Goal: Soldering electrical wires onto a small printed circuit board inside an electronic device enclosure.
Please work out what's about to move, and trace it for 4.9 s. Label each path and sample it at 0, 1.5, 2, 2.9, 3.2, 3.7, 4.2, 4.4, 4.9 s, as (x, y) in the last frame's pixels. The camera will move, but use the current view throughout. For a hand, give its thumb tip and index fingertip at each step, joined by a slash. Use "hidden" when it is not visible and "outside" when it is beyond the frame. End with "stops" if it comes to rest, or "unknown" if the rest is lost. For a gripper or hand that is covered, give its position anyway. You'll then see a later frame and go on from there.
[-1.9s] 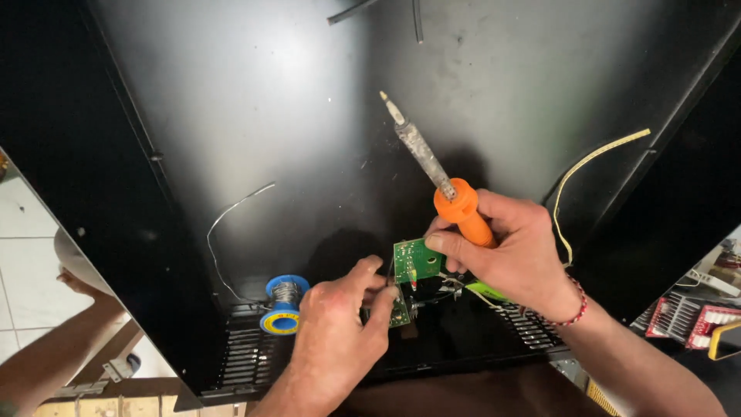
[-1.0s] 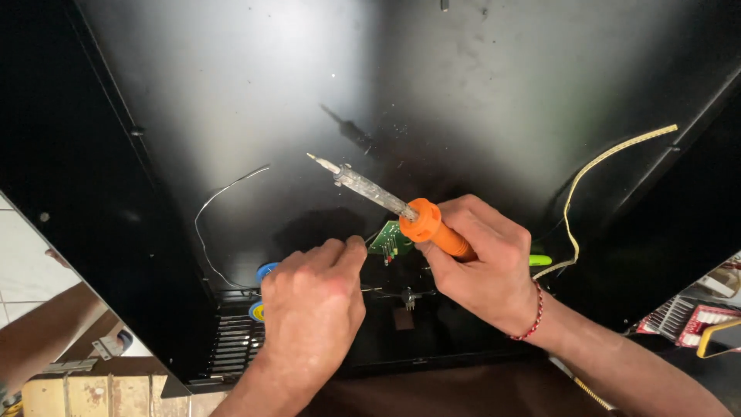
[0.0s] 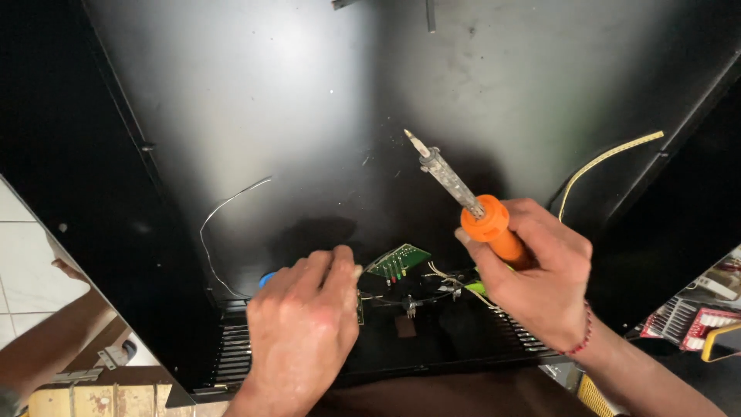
orange-handled soldering iron: (480, 213) (530, 290) (514, 288) stops
left hand: (348, 264)/(343, 254) (370, 277)/(391, 282) (371, 272)/(391, 272) (373, 268)/(390, 269) (375, 267)/(389, 267) (370, 266)/(390, 269) (366, 265)/(392, 269) (376, 271)/(394, 266) (378, 265)/(395, 264)
right hand: (465, 227)/(489, 240) (540, 283)/(551, 280) (529, 286)/(535, 282) stops

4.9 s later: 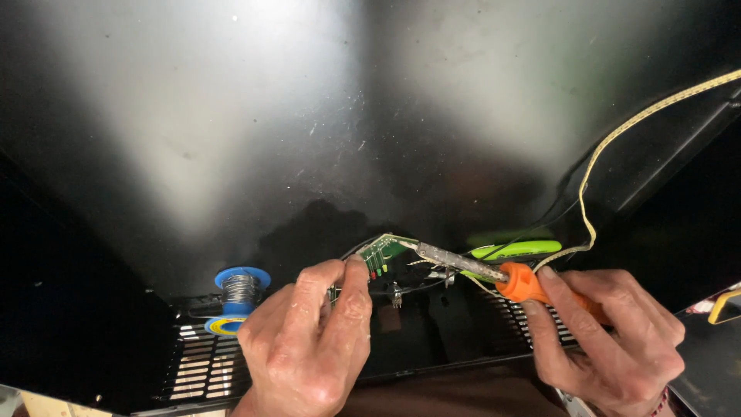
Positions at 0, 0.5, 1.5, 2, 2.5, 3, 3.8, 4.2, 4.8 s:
orange-handled soldering iron: (512, 280) (521, 283) outside hidden hidden hidden hidden hidden hidden
green circuit board with LEDs: (380, 253) (387, 253) (387, 253) (387, 253) (387, 253) (391, 251) (449, 316) (443, 326) (450, 361)
right hand: (529, 280)/(541, 276) (537, 277)/(550, 277) outside unknown

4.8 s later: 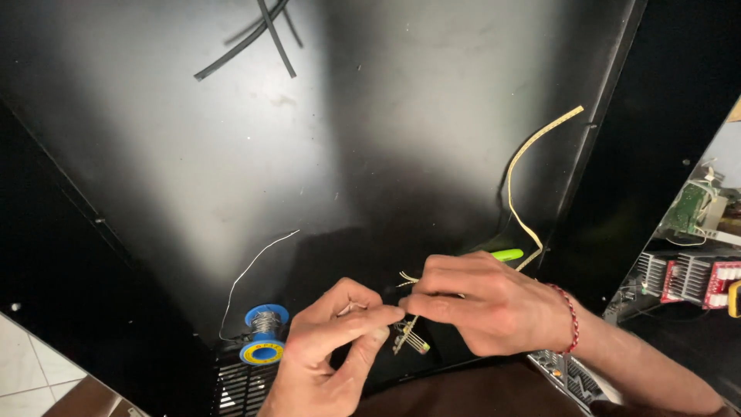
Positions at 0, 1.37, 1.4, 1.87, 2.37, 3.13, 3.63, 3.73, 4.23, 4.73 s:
orange-handled soldering iron: hidden hidden hidden hidden hidden outside outside outside (521, 221) (452, 199)
green circuit board with LEDs: (406, 332) (424, 371) (424, 371) (428, 389) (427, 400) (420, 386) (416, 376) (414, 367) (371, 279) (380, 289)
left hand: (386, 322)/(405, 314) (398, 365)/(423, 370) (399, 363)/(424, 369) (402, 363)/(425, 361) (422, 387)/(435, 384) (447, 351)/(464, 358) (409, 356)/(426, 366) (398, 347)/(415, 351) (376, 278)/(377, 264) (395, 300)/(400, 279)
right hand: (434, 289)/(410, 305) (453, 338)/(430, 352) (452, 336)/(430, 350) (444, 361)/(428, 363) (451, 380)/(436, 376) outside (693, 172)/(690, 175) (679, 195)/(676, 197) (459, 273)/(459, 228) (414, 289)/(399, 248)

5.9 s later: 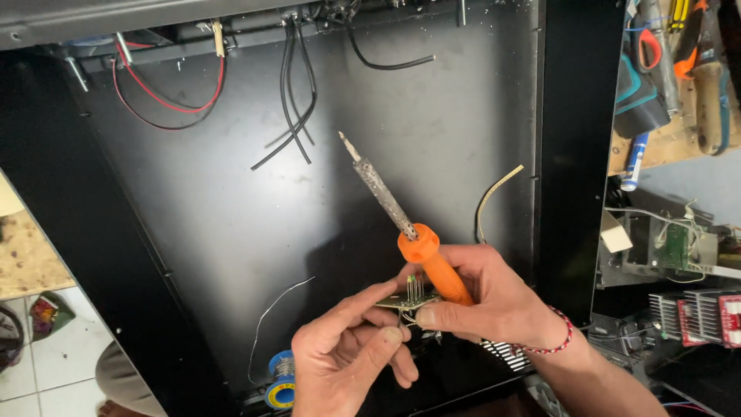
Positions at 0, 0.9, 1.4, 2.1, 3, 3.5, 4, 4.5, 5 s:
orange-handled soldering iron: (416, 239) (418, 257) (496, 305) (507, 310) (503, 311) (502, 312) (503, 314) (501, 313) (511, 315)
green circuit board with LEDs: (408, 302) (397, 296) (335, 294) (315, 308) stops
left hand: (399, 331)/(395, 285) (388, 332)/(387, 300) (344, 335)/(332, 312) (334, 335)/(318, 329) (336, 337)/(322, 329) (337, 336)/(322, 331) (337, 338)/(321, 334) stops
right hand: (421, 313)/(404, 288) (416, 321)/(403, 264) (518, 319)/(501, 268) (539, 337)/(517, 282) (533, 337)/(512, 282) (531, 338)/(510, 282) (534, 340)/(510, 283) (533, 340)/(508, 282) (545, 338)/(522, 284)

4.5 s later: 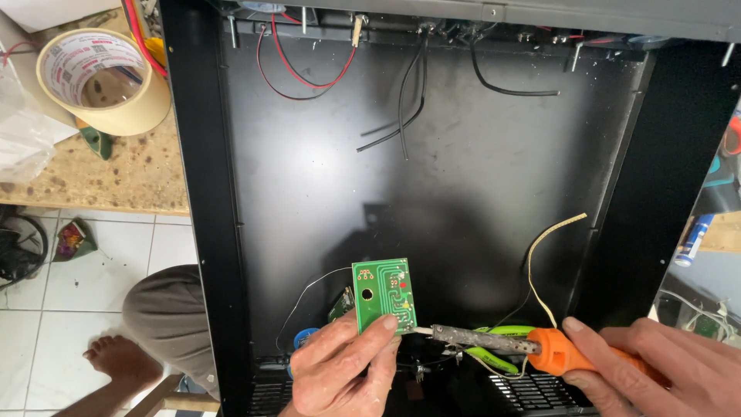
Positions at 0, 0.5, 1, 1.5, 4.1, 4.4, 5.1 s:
orange-handled soldering iron: (544, 350) (554, 354) (547, 352) (547, 354) hidden (527, 271) (493, 259)
green circuit board with LEDs: (383, 297) (383, 296) (383, 300) (382, 301) (405, 296) (431, 319) (435, 307)
left hand: (399, 327)/(391, 321) (395, 327)/(390, 322) (398, 326)/(392, 326) (391, 325)/(394, 328) (411, 328)/(407, 319) (430, 343)/(434, 338) (428, 337)/(417, 308)
right hand: (570, 384)/(560, 321) (584, 385)/(573, 327) (576, 381)/(566, 323) (573, 384)/(563, 324) outside (492, 304)/(471, 301) (457, 304)/(455, 297)

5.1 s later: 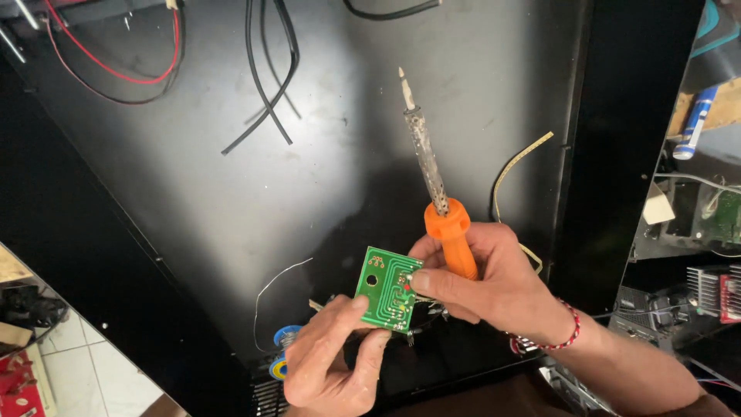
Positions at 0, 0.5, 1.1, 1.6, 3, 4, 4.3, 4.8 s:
orange-handled soldering iron: (446, 215) (435, 209) (435, 222) (434, 228) (473, 261) (473, 274) (466, 283) (459, 257)
green circuit board with LEDs: (388, 290) (382, 290) (382, 307) (377, 309) (382, 296) (383, 301) (382, 301) (381, 283)
left hand: (385, 324)/(362, 300) (387, 326)/(352, 300) (387, 338)/(365, 308) (378, 338)/(355, 310) (365, 318)/(365, 309) (362, 318)/(371, 307) (358, 320)/(368, 311) (363, 310)/(360, 281)
right hand: (414, 279)/(412, 269) (404, 276)/(410, 274) (407, 286)/(404, 283) (406, 285)/(399, 293) (420, 308)/(419, 287) (414, 316)/(413, 296) (406, 324)/(399, 299) (413, 297)/(402, 280)

